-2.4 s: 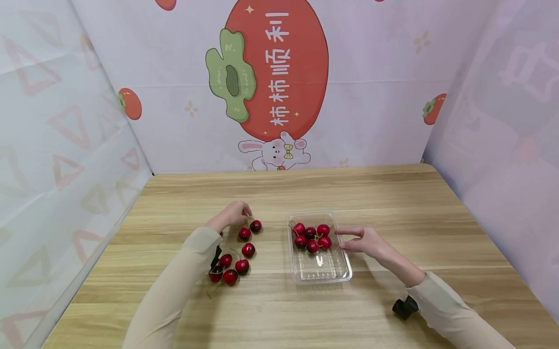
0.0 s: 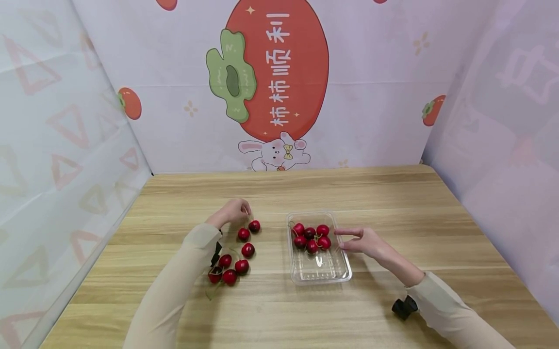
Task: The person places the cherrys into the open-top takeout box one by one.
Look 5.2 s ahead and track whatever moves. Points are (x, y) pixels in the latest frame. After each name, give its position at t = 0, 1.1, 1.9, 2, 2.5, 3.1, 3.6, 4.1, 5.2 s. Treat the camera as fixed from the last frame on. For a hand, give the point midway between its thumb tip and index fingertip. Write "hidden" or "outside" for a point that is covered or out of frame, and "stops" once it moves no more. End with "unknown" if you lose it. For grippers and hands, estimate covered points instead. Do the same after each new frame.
pair of red cherries joined at the stem: (249, 231) (252, 231) (253, 227) (254, 226) (257, 225) (265, 227) (273, 231) (283, 234) (297, 247)
left hand: (249, 217) (250, 215) (248, 212) (248, 212) (249, 210) (256, 212) (265, 214) (275, 217) (290, 229)

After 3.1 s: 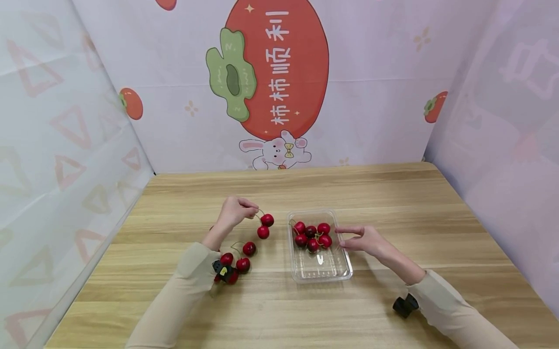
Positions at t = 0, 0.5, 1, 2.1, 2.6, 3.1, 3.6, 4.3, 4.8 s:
pair of red cherries joined at the stem: (266, 226) (274, 229) (283, 233) (298, 246) (301, 249) (302, 253) (303, 256) stops
left hand: (257, 211) (266, 212) (275, 216) (291, 228) (295, 233) (297, 237) (299, 239) (299, 243) (300, 245)

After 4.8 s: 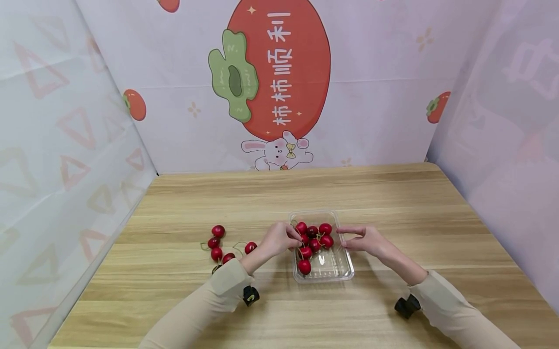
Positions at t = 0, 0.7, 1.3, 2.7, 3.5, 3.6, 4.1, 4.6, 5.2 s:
left hand: (302, 246) (303, 247) (295, 242) (253, 236) (239, 239) (238, 240) (236, 242) stops

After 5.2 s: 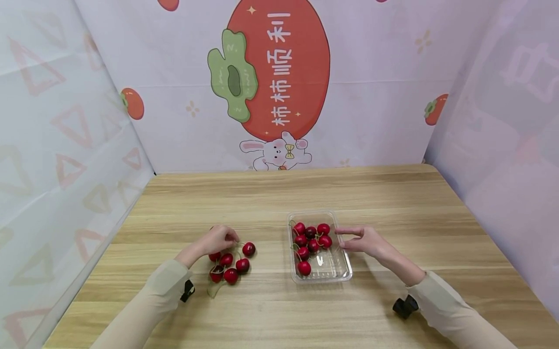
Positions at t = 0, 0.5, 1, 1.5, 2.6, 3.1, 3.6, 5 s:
pair of red cherries joined at the stem: (245, 257) (246, 258) (248, 258) (249, 256) (259, 251) (266, 249) (275, 249) (301, 251)
left hand: (235, 245) (237, 245) (238, 243) (239, 240) (249, 234) (256, 233) (265, 231) (292, 234)

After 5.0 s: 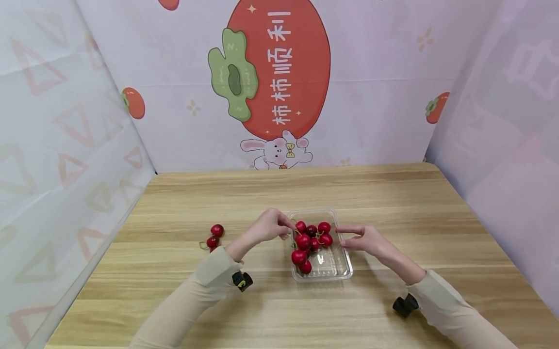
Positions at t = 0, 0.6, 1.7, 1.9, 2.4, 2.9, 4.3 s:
pair of red cherries joined at the stem: (301, 249) (308, 251) (313, 255) (314, 256) (315, 258) (316, 259) (319, 262)
left hand: (293, 232) (299, 234) (306, 240) (306, 241) (307, 244) (307, 245) (310, 249)

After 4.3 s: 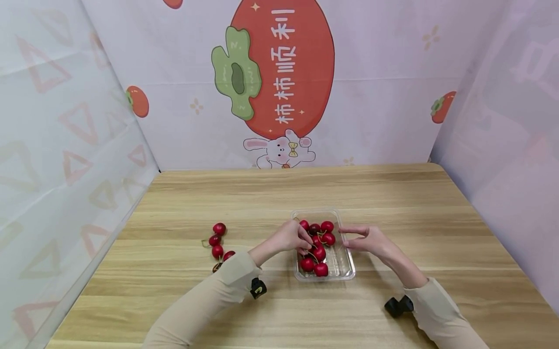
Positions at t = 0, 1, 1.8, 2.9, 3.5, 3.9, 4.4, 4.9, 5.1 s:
left hand: (311, 249) (298, 240) (269, 234) (240, 248) (232, 259) (225, 266) (219, 271) stops

